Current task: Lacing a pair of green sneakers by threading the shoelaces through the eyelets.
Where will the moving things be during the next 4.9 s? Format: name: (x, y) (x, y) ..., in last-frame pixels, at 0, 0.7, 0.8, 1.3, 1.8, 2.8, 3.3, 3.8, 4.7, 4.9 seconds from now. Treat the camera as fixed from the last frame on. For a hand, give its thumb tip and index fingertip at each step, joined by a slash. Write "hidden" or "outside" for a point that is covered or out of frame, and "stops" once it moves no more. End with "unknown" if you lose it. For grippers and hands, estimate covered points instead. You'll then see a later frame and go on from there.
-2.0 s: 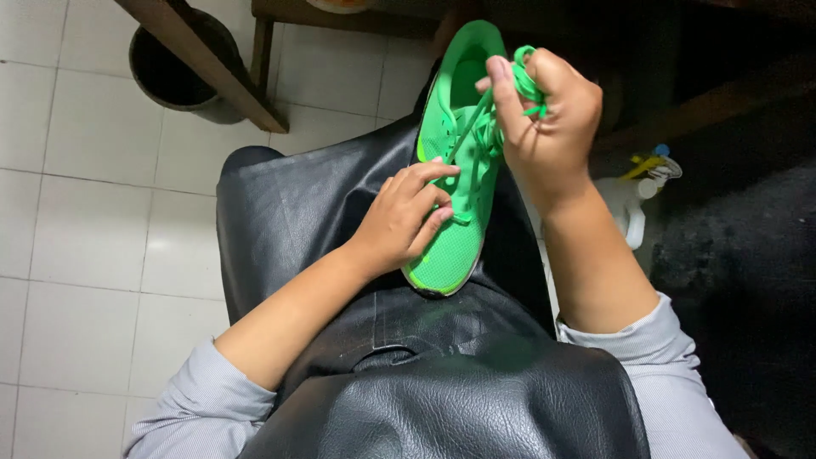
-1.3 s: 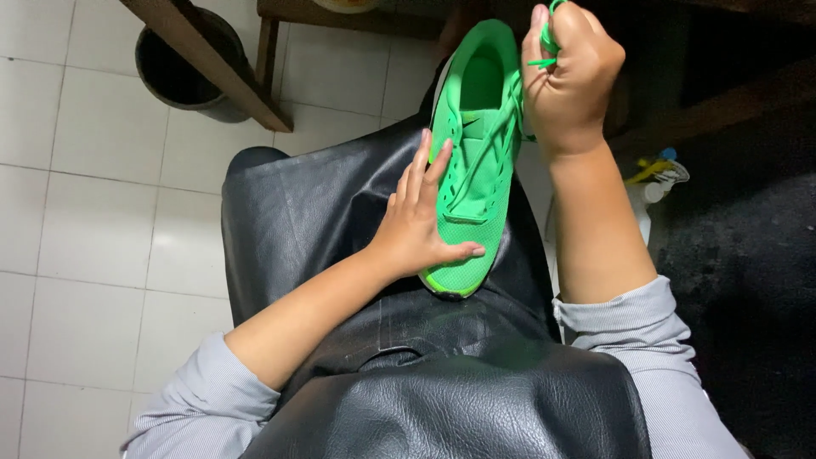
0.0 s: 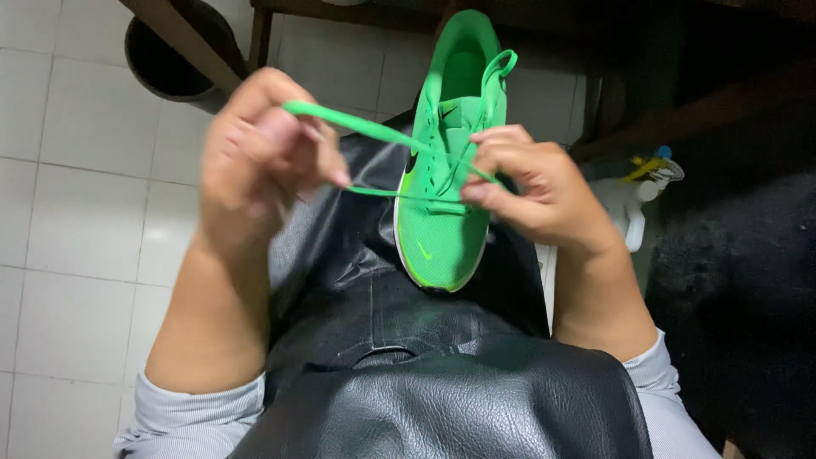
green sneaker: (453, 153) (449, 151) (453, 151) (465, 151) (465, 152) (455, 152) (454, 153) (459, 154) (472, 156) (465, 154)
green shoelace: (408, 166) (403, 187) (407, 187) (434, 187) (437, 195) (428, 196) (427, 191) (435, 198) (461, 191) (466, 184)
left hand: (293, 120)/(311, 124) (382, 178)/(382, 192) (381, 180)/(381, 193) (414, 182)/(413, 186) (424, 192)/(412, 197) (417, 187)/(407, 193) (418, 192)/(422, 172) (424, 206)/(411, 192) (441, 188)/(446, 180) (424, 189)/(429, 183)
right hand: (464, 192)/(483, 201) (416, 187)/(429, 181) (434, 182)/(441, 180) (476, 180)/(462, 188) (452, 187)/(451, 184) (436, 191)/(436, 189) (436, 184)/(440, 184) (439, 173)/(449, 181) (465, 177)/(468, 183) (491, 167)/(482, 173)

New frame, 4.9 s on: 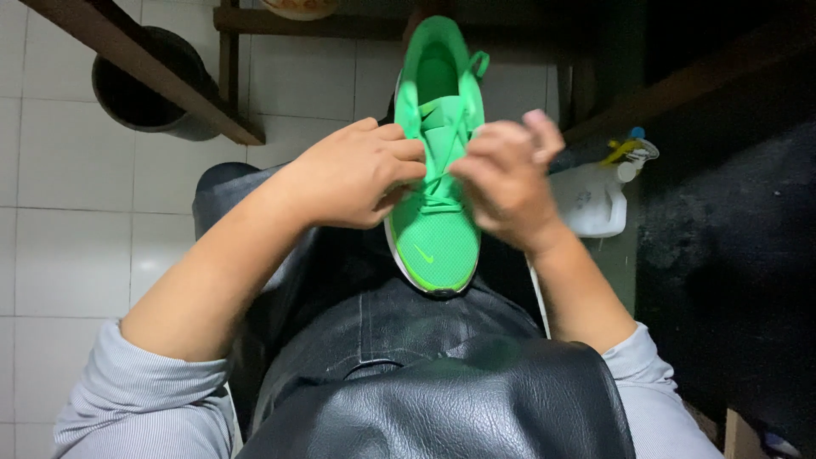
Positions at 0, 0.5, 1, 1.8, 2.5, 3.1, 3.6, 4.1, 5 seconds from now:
green shoelace: (441, 185) (428, 191) (464, 161) (442, 183) (431, 161) (427, 138) (430, 195) (468, 196) (397, 166)
left hand: (400, 194)/(404, 187) (406, 194)/(402, 193) (404, 196)/(406, 201) (423, 193)/(422, 181) (425, 168)/(427, 143) (339, 96)/(331, 74) (290, 135)/(287, 105) (446, 212)/(450, 229) (252, 130)/(258, 176)
right hand: (463, 166)/(455, 173) (434, 193)/(434, 172) (611, 62)/(614, 66) (449, 146)/(459, 154) (444, 179)/(451, 160) (443, 183)/(455, 192) (658, 92)/(617, 121) (480, 152)/(462, 147) (502, 143)/(492, 142)

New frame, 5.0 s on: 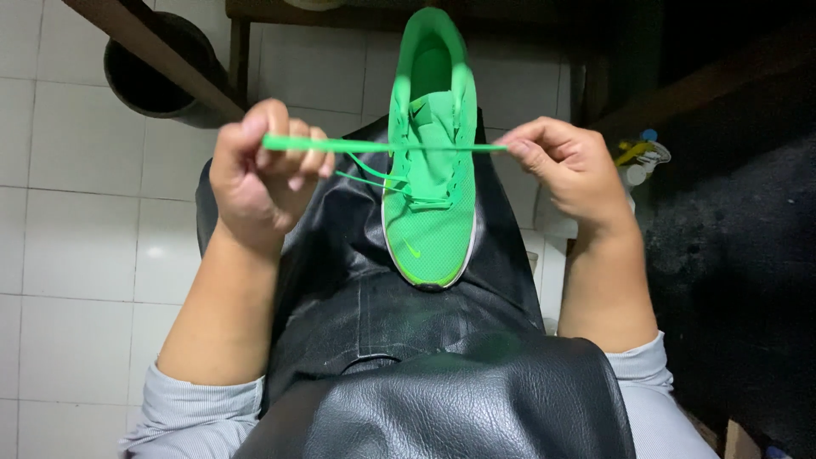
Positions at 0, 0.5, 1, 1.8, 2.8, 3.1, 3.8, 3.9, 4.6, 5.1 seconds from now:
green shoelace: (402, 159) (436, 198) (438, 206) (442, 226) (444, 235) (447, 214) (452, 206) (452, 202) (480, 195) (455, 200)
left hand: (256, 117)/(262, 165) (429, 196)/(411, 209) (406, 190)/(423, 205) (435, 180)/(433, 173) (450, 185)/(448, 180) (451, 187)/(446, 186) (452, 187)/(451, 178) (448, 184)/(449, 175) (453, 183)/(452, 183) (453, 182)/(446, 178)
right hand: (510, 140)/(500, 139) (441, 180)/(449, 194) (581, 125)/(577, 156) (466, 178)/(471, 171) (466, 181)/(478, 180) (463, 187)/(464, 194) (465, 186)/(476, 176) (456, 193)/(474, 182) (645, 116)/(632, 142) (474, 205)/(477, 204)

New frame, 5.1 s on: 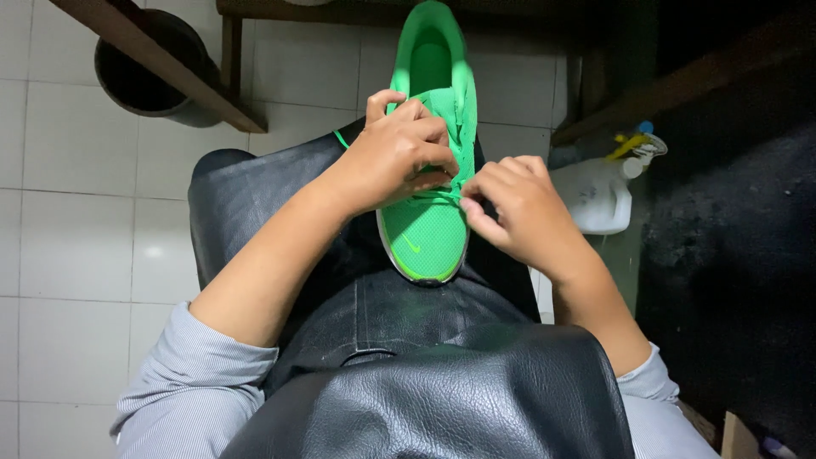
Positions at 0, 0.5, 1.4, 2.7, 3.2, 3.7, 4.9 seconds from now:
green shoelace: (446, 195) (455, 191) (442, 190) (421, 171) (443, 192) (431, 182) (419, 183)
left hand: (445, 177)/(438, 173) (449, 157)/(443, 172) (428, 169)/(422, 175) (322, 107)/(305, 114) (441, 160)/(427, 164) (402, 129)/(391, 134) (420, 187)/(383, 199)
right hand: (465, 200)/(469, 199) (475, 187)/(474, 187) (466, 190)/(474, 192) (468, 194)/(473, 195) (455, 200)/(467, 190) (458, 188)/(462, 181) (404, 186)/(437, 178)

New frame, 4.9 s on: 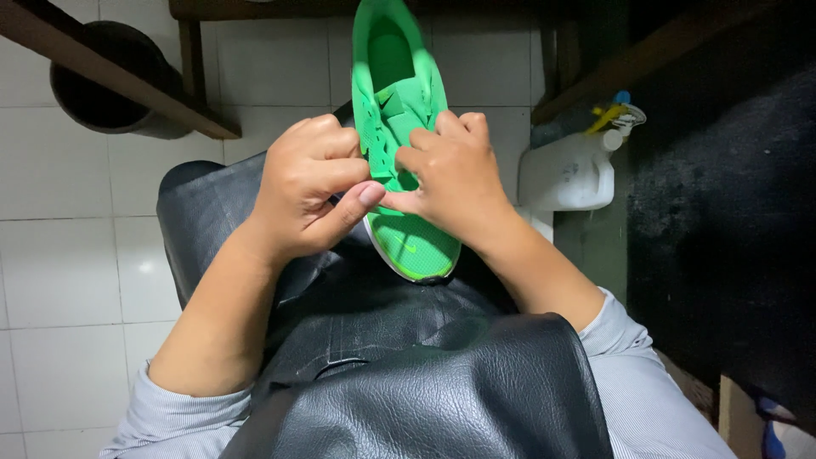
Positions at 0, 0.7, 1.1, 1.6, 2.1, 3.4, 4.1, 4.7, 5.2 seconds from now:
green shoelace: (385, 181) (368, 185) (379, 173) (387, 169) (406, 143) (430, 175) (423, 186) stops
left hand: (380, 188)/(346, 202) (325, 154)/(298, 188) (287, 115)/(257, 159) (288, 121)/(249, 157) (414, 180)/(422, 169) (445, 168)/(439, 160) (427, 151)/(417, 146) (433, 149)/(425, 143) (424, 150)/(422, 146)
right hand: (374, 184)/(407, 173) (387, 169)/(400, 171) (402, 164)/(410, 168) (431, 161)/(424, 142) (473, 157)/(459, 124) (445, 141)/(438, 124) (459, 150)/(456, 141) (459, 145)/(459, 155) (456, 149)/(455, 155)

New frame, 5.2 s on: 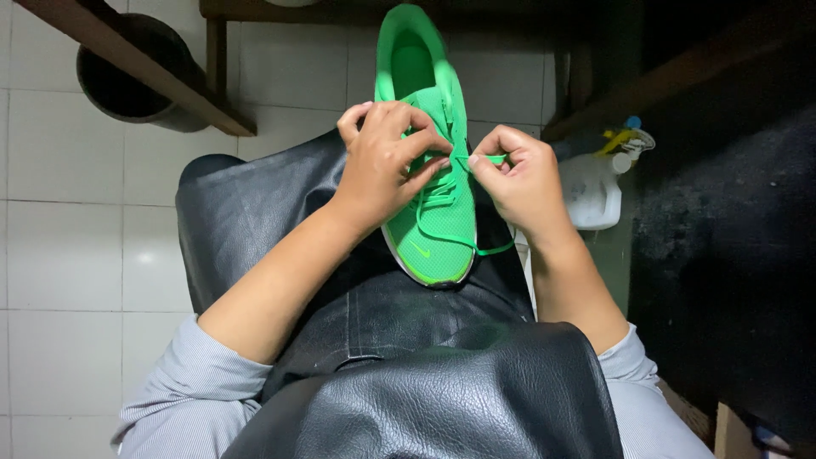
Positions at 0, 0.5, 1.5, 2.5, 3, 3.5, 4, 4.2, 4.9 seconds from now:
green shoelace: (437, 194) (441, 193) (444, 193) (423, 171) (438, 185) (424, 176) (441, 185) (432, 178) (422, 180)
left hand: (444, 159)/(443, 154) (446, 161)/(442, 159) (448, 152)/(444, 166) (283, 93)/(280, 105) (427, 151)/(422, 160) (349, 115)/(318, 51) (410, 137)/(421, 152) (376, 116)/(370, 138) (393, 135)/(384, 138)
right hand: (474, 160)/(473, 166) (465, 157)/(467, 158) (480, 195)/(480, 198) (463, 163)/(469, 173) (458, 165)/(471, 175) (466, 173)/(465, 183) (475, 182)/(473, 189) (463, 194)/(469, 186) (409, 96)/(409, 73)

